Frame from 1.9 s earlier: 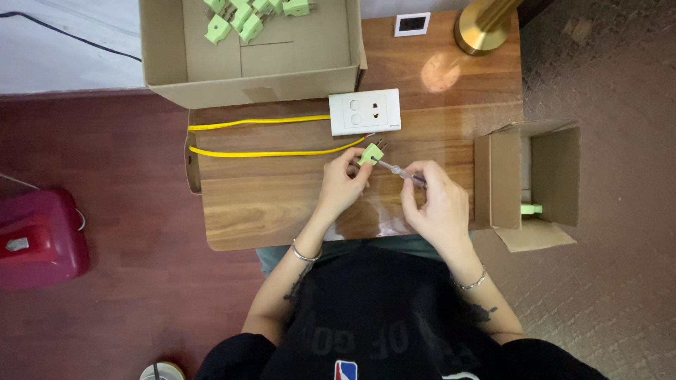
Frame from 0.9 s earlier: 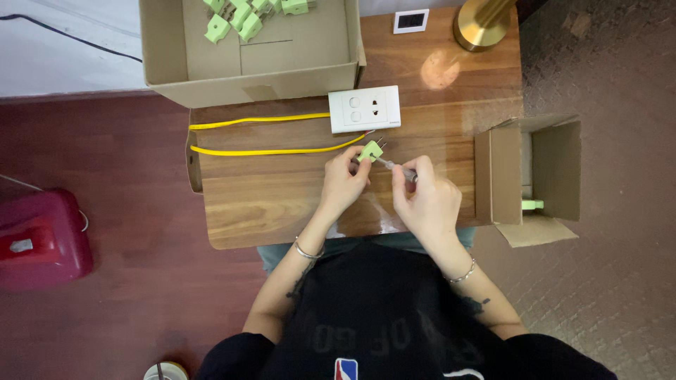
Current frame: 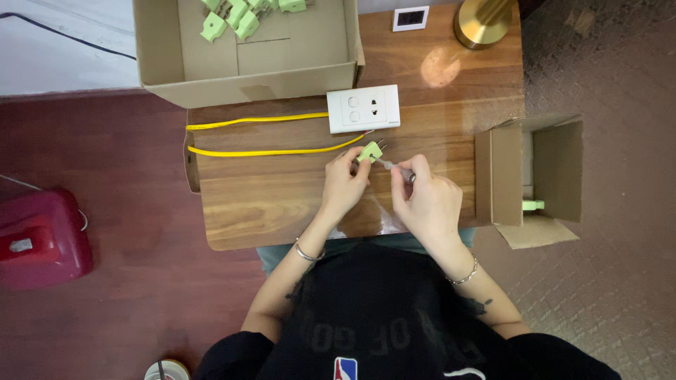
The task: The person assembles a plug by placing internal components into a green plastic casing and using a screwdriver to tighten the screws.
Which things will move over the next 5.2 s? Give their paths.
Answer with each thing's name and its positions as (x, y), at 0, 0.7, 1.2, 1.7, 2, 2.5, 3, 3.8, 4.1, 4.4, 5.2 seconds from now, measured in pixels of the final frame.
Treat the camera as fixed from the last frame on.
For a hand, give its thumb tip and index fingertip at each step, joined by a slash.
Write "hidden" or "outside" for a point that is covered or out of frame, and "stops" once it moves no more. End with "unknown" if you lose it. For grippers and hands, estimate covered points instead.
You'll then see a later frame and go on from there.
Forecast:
green two-pin plug: (371, 152) (371, 152) (373, 150) (374, 151) (373, 151) (370, 156) (510, 178) hidden hidden hidden hidden
clear-handled tester screwdriver: (394, 167) (394, 166) (432, 150) (420, 128) (416, 126) stops
left hand: (366, 161)/(370, 151) (365, 160)/(370, 152) (366, 156)/(371, 150) (366, 158)/(370, 152) (369, 160)/(370, 151) (373, 163)/(368, 152) (503, 186)/(515, 162) (523, 200)/(530, 200) (519, 203)/(520, 203) (518, 205)/(518, 203) (557, 186)/(559, 184)
right hand: (394, 175)/(402, 171) (394, 170)/(406, 170) (438, 159)/(442, 156) (421, 139)/(428, 133) (415, 142)/(423, 131) (427, 131)/(432, 123) (435, 133)/(436, 120) (448, 138)/(448, 131) stops

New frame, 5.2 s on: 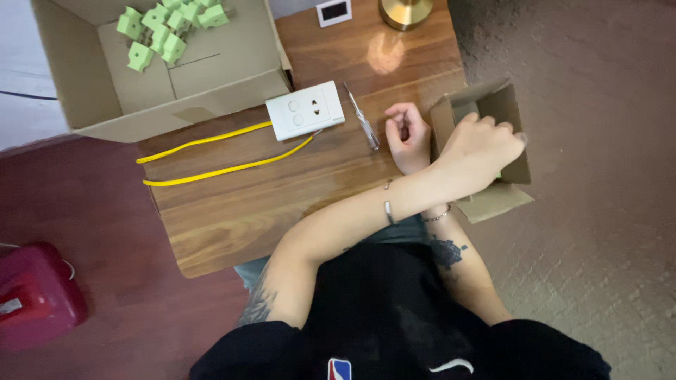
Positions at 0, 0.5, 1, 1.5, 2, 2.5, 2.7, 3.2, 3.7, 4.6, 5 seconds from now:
green two-pin plug: (213, 17) (213, 17) (219, 18) (241, 8) (307, 134) (327, 160) stops
clear-handled tester screwdriver: (361, 117) (361, 117) (361, 117) (361, 117) (361, 117) (361, 117) (361, 117) (361, 117) (361, 117) (371, 117) (366, 132)
left hand: (502, 155)/(503, 152) (277, 13)/(276, 17) (210, 18)/(210, 15) (230, 19)/(225, 11) (302, 138)/(295, 128) (324, 168)/(319, 159) (319, 167)/(319, 156) (331, 167)/(323, 151) stops
right hand: (390, 121)/(387, 114) (386, 123)/(383, 120) (384, 124)/(382, 122) (390, 125)/(385, 123) (386, 125)/(383, 121) (383, 126)/(379, 121) (382, 126)/(379, 122) (382, 126)/(378, 121) (377, 128)/(374, 123) (371, 130)/(379, 128) (353, 134)/(363, 127)

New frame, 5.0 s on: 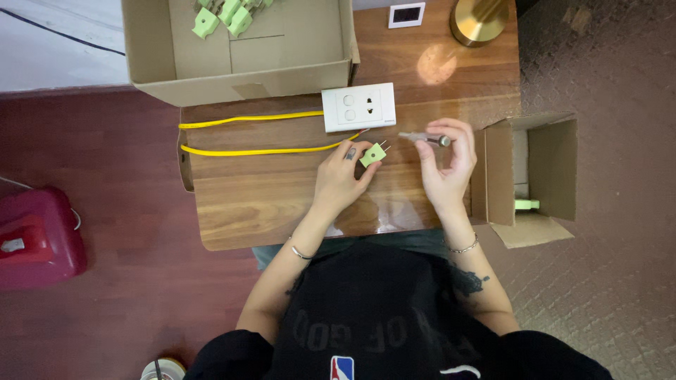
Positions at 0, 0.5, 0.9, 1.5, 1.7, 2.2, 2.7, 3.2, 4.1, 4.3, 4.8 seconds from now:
clear-handled tester screwdriver: (425, 137) (396, 145) (392, 143) (389, 145) (388, 144) (385, 151) (383, 151) (386, 150) (380, 153) stops
right hand: (418, 137)/(429, 131) (384, 143)/(400, 139) (377, 140)/(392, 133) (374, 140)/(388, 136) (373, 142)/(386, 137) (371, 149)/(380, 144) (382, 152)/(370, 142) (376, 154)/(383, 141) (366, 162)/(379, 148) (376, 156)/(373, 148) (367, 166)/(373, 149)

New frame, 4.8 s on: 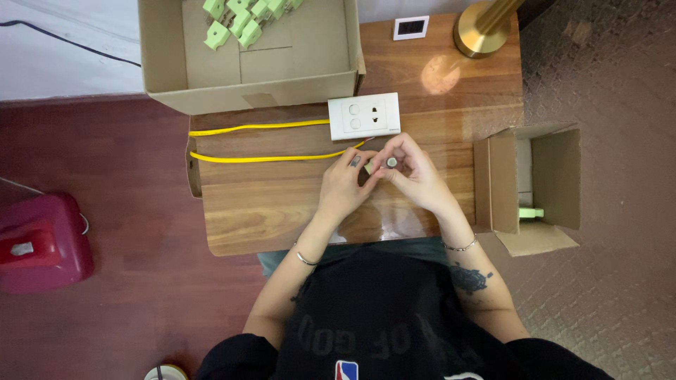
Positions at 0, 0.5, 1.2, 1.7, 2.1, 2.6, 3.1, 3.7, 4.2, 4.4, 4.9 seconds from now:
right hand: (373, 173)/(379, 157) (381, 165)/(375, 138) (385, 156)/(374, 135) (374, 170)/(385, 156) (388, 158)/(376, 141) (376, 175)/(388, 160) (389, 162)/(378, 138) (388, 157)/(372, 140) (376, 171)/(390, 158) (377, 169)/(385, 158) (393, 158)/(377, 143)

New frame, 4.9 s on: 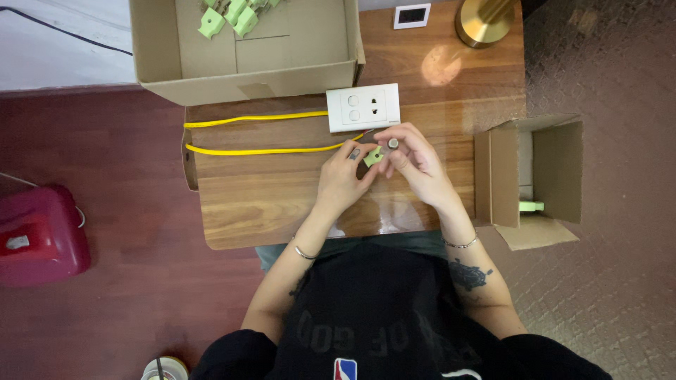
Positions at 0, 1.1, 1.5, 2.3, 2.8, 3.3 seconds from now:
clear-handled tester screwdriver: (388, 148) (384, 150) (385, 147) (395, 146) (449, 136) (436, 115)
right hand: (393, 151)/(377, 135) (384, 155)/(380, 142) (390, 150)/(378, 135) (391, 148)/(394, 135) (443, 139)/(451, 132) (437, 135)/(441, 130)

